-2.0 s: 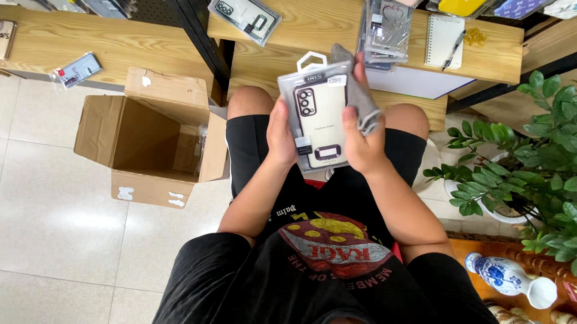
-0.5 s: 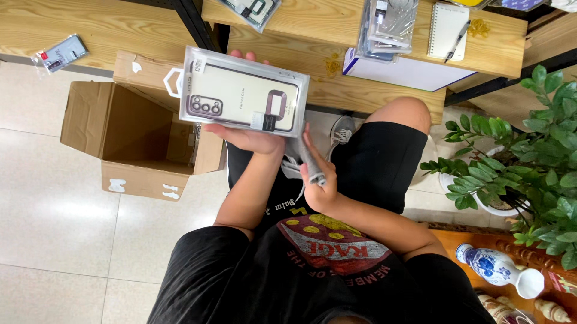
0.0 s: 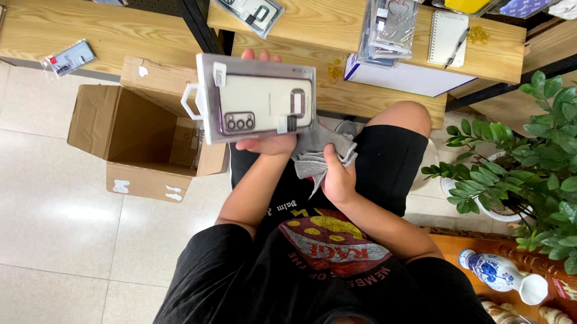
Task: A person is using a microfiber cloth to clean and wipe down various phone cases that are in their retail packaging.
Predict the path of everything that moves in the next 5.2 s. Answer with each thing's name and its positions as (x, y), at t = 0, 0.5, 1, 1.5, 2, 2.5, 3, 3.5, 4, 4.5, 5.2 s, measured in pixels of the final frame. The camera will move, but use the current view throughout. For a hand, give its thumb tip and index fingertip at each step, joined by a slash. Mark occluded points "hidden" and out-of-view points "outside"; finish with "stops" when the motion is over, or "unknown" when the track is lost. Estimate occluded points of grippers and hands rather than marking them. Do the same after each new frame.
phone case in white IRIS retail box: (258, 97) (341, 119) (338, 130) (333, 116) (328, 107) (317, 94) (309, 112) (320, 112) (313, 100) (318, 107) (308, 100)
gray microfiber cloth: (320, 153) (399, 108) (379, 119) (379, 124) (376, 120) (386, 126) (354, 106) (368, 105) (367, 133) (369, 132) (354, 131)
left hand: (234, 154)/(238, 67) (333, 172)/(342, 105) (347, 179)/(348, 119) (354, 144)/(339, 109) (348, 127)/(334, 100) (336, 109)/(330, 75) (349, 127)/(333, 90) (358, 131)/(335, 90) (335, 112)/(295, 72) (347, 117)/(311, 82) (337, 107)/(299, 71)
right hand: (326, 143)/(331, 126) (401, 130)/(398, 90) (386, 139)/(389, 90) (380, 137)/(383, 90) (372, 127)/(376, 82) (400, 121)/(397, 103) (344, 121)/(353, 87) (361, 120)/(362, 93) (367, 121)/(364, 102) (365, 122)/(365, 101) (359, 125)/(351, 111)

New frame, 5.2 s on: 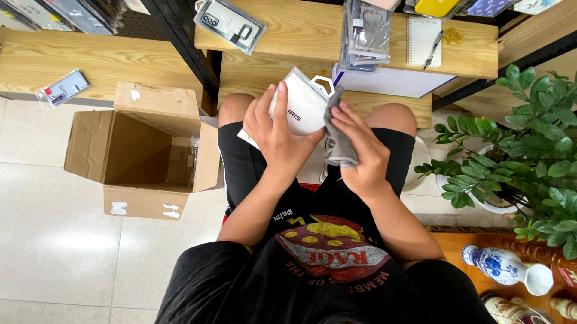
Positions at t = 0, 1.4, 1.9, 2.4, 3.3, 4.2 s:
phone case in white IRIS retail box: (293, 110) (297, 116) (319, 91) (315, 131) (299, 139) (312, 136)
gray microfiber cloth: (338, 135) (349, 125) (330, 143) (356, 142) (353, 123) (314, 112)
left hand: (322, 114)/(282, 83) (331, 127)/(299, 86) (347, 103)/(297, 62) (283, 94)/(328, 91) (265, 138)/(313, 84) (279, 102)/(311, 93)
right hand: (342, 129)/(333, 117) (352, 118)/(348, 102) (339, 139)/(343, 119) (345, 134)/(347, 125) (358, 127)/(358, 112) (283, 145)/(284, 101)

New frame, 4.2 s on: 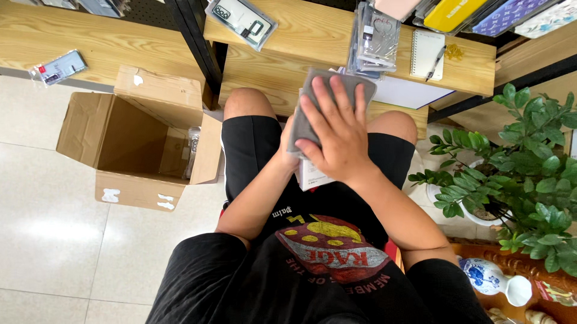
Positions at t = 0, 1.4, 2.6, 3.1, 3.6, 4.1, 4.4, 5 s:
phone case in white IRIS retail box: (321, 135) (322, 127) (303, 118) (293, 111) (312, 116) (318, 121) (306, 113) (296, 111)
gray microfiber cloth: (329, 110) (312, 142) (317, 153) (313, 168) (309, 164) (308, 139) (309, 167) (349, 143)
left hand: (292, 99)/(323, 92) (280, 92)/(329, 82) (266, 99)/(301, 77) (256, 89)/(298, 67) (276, 93)/(309, 86) (285, 95)/(324, 92) (272, 87)/(317, 76) (259, 85)/(310, 68)
right hand: (295, 140)/(300, 97) (281, 181)/(279, 141) (307, 182)/(304, 146) (312, 191)/(307, 161) (311, 180)/(300, 152) (292, 171)/(281, 136) (298, 193)/(283, 170) (355, 148)/(352, 137)

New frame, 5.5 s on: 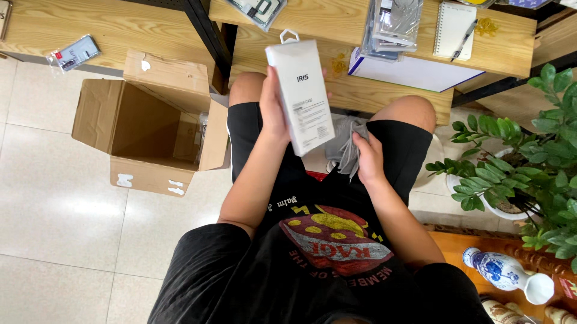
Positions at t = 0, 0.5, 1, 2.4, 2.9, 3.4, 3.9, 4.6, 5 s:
phone case in white IRIS retail box: (302, 95) (326, 82) (324, 73) (330, 10) stops
gray microfiber cloth: (347, 144) (331, 153) (335, 154) (339, 145) (345, 82) (336, 74) (349, 81) (344, 86) (348, 88)
left hand: (275, 70)/(302, 51) (306, 83)/(278, 52) (299, 67)/(307, 52) (332, 56)/outside (337, 66)/(332, 70) (319, 51)/(317, 52) (350, 82)/(344, 67) (337, 84)/(332, 80) (341, 115)/(350, 80)
right hand: (354, 135)/(350, 131) (338, 148)/(335, 143) (350, 138)/(342, 139) (353, 130)/(344, 128) (365, 66)/(360, 62) (360, 76)/(359, 65) (359, 77)/(358, 70) (359, 79)/(362, 73) (374, 79)/(360, 74)

